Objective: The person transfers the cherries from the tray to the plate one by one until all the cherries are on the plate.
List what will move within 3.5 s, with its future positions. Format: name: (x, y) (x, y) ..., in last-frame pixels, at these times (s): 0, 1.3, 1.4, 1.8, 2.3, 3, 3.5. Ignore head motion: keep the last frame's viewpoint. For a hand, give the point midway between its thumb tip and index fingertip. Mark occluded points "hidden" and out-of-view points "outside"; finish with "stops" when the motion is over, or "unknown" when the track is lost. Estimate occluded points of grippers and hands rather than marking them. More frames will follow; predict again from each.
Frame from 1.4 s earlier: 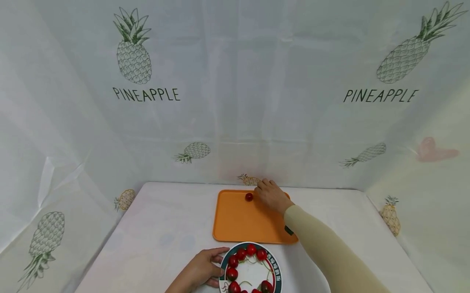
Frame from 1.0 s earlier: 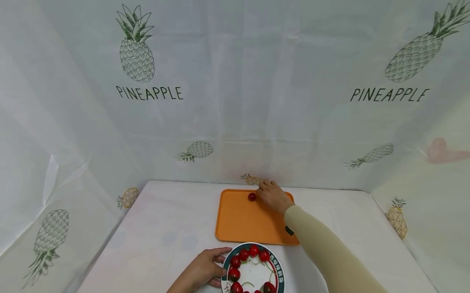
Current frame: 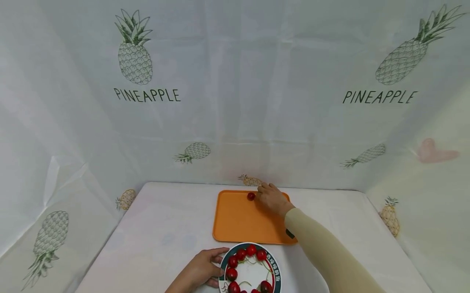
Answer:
red cherry with stem: (251, 196) (270, 241) (272, 250) (276, 278) (271, 276) stops
right hand: (264, 201) (279, 237) (280, 244) (279, 271) (274, 269) (273, 256) (283, 250)

